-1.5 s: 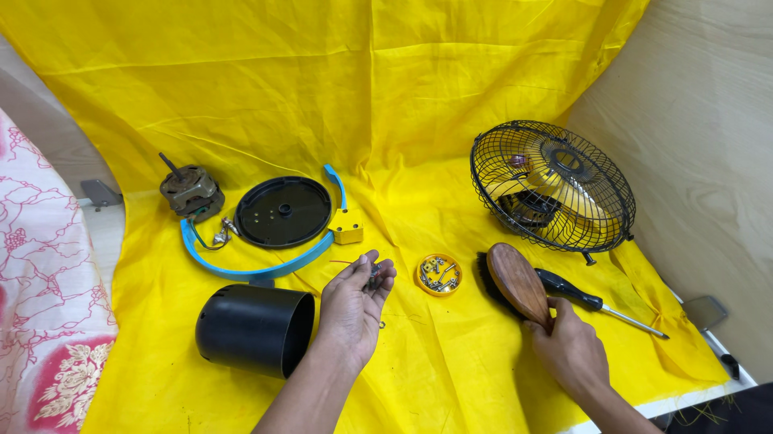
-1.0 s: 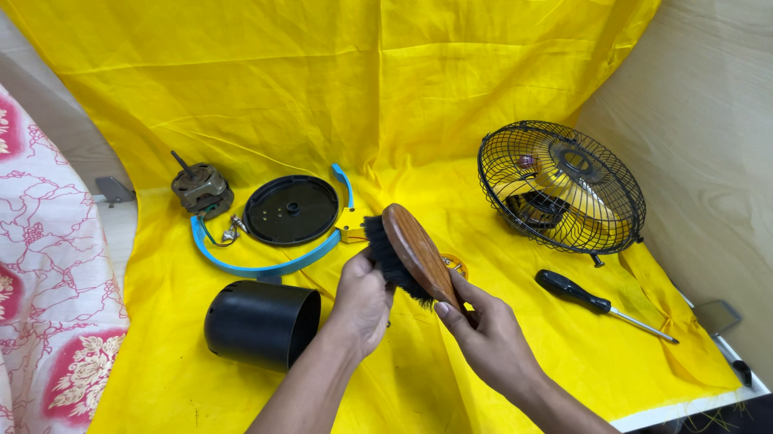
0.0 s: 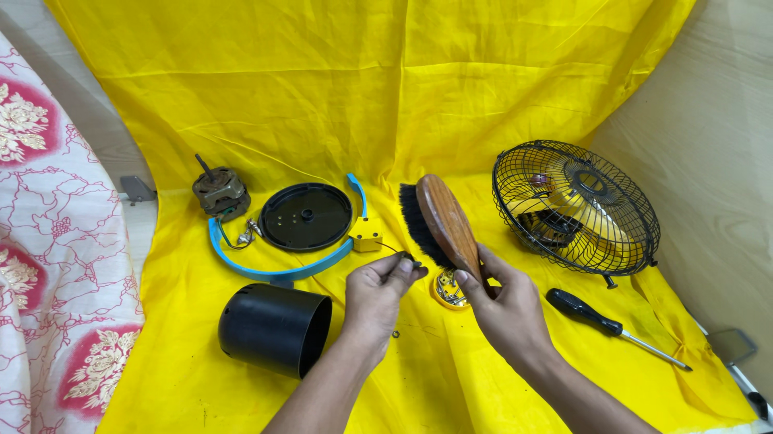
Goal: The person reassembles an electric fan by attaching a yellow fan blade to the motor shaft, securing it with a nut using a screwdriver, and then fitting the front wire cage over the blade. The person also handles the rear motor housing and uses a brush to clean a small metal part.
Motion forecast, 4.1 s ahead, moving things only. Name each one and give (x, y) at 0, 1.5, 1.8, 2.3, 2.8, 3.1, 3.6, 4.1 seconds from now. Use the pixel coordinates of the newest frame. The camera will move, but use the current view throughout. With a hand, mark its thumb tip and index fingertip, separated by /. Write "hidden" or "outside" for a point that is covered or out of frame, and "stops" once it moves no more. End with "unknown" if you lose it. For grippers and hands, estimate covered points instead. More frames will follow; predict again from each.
wooden brush with black bristles: (455, 241) (452, 265) (468, 270) (442, 286) (447, 290) (448, 277) (459, 265) (446, 267)
small metal switch with red wire: (412, 262) (427, 292) (390, 268) (393, 267) (416, 281) (441, 307) (429, 292) (403, 266)
left hand: (408, 260)/(417, 254) (424, 271)/(428, 300) (390, 250)/(390, 267) (388, 251)/(398, 255) (417, 270)/(422, 286) (444, 297)/(442, 314) (425, 268)/(428, 298) (400, 257)/(404, 264)
right hand: (460, 275)/(472, 244) (455, 292)/(464, 271) (463, 292)/(472, 276) (445, 318)/(462, 299) (450, 319)/(471, 300) (450, 301)/(459, 283) (438, 290)/(439, 291) (447, 282)/(438, 288)

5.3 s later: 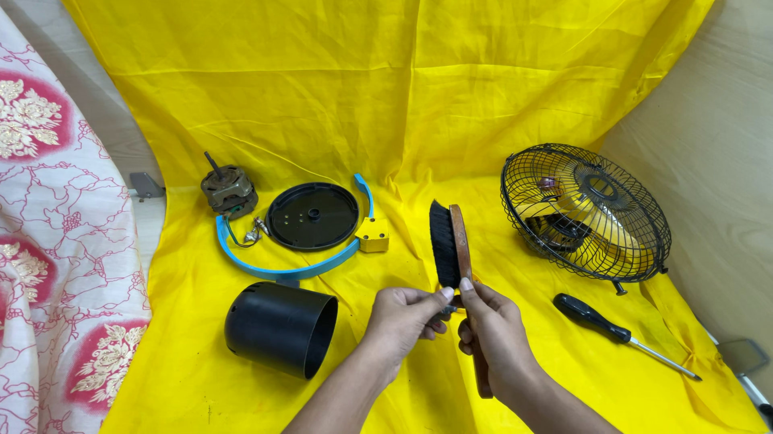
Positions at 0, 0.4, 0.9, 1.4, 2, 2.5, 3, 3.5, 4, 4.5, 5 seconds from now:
wooden brush with black bristles: (461, 275) (456, 284) (445, 278) (446, 276) (464, 279) (466, 282) (441, 282) (455, 274) (461, 273) (452, 270) (445, 275)
small metal switch with red wire: (448, 307) (434, 296) (400, 268) (427, 294) (440, 303) (439, 295) (399, 282) (424, 290) (435, 299) (406, 261) (408, 282)
left hand: (453, 293)/(448, 314) (426, 280)/(433, 294) (398, 264)/(408, 270) (423, 281)/(431, 298) (435, 280)/(431, 293) (434, 276)/(450, 291) (399, 256)/(409, 269) (425, 272)/(430, 293) (429, 278)/(441, 298) (401, 259)/(415, 264) (409, 267)/(415, 285)
right hand: (464, 283)/(452, 294) (445, 299)/(441, 300) (459, 289)/(445, 309) (455, 295)/(447, 304) (448, 298)/(446, 297) (444, 290)/(437, 301) (454, 304)/(444, 292) (471, 289)/(454, 308) (444, 300)/(441, 295) (460, 289)/(447, 294) (452, 300)/(452, 288)

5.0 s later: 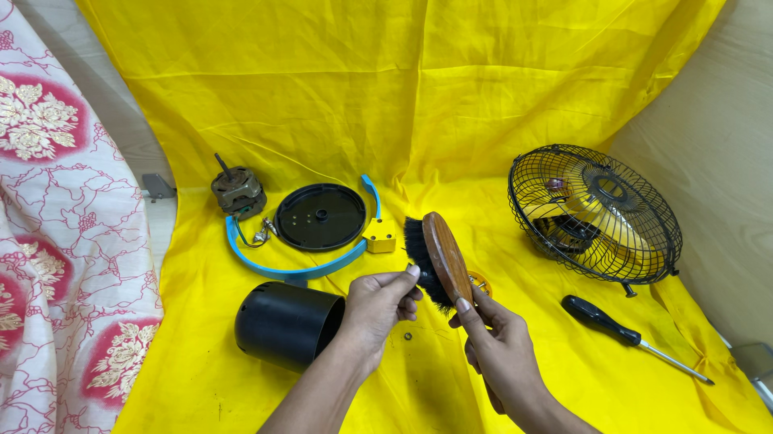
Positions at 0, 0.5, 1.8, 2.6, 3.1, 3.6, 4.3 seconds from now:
wooden brush with black bristles: (452, 277) (471, 271) (454, 264) (481, 242) (446, 282) (445, 285) (459, 252)
small metal switch with red wire: (414, 285) (452, 300) (395, 221) (463, 274) (383, 234) (401, 251) (453, 304)
left hand: (416, 269)/(422, 287) (449, 285)/(448, 310) (387, 218)/(398, 225) (456, 265)/(458, 273) (373, 221)/(382, 242) (398, 241)/(400, 269) (447, 286)/(451, 322)
right hand: (459, 303)/(458, 291) (462, 290)/(454, 289) (466, 288)/(450, 288) (489, 259)/(474, 259) (459, 316)/(459, 287) (452, 316)/(471, 290) (463, 277)/(460, 260)

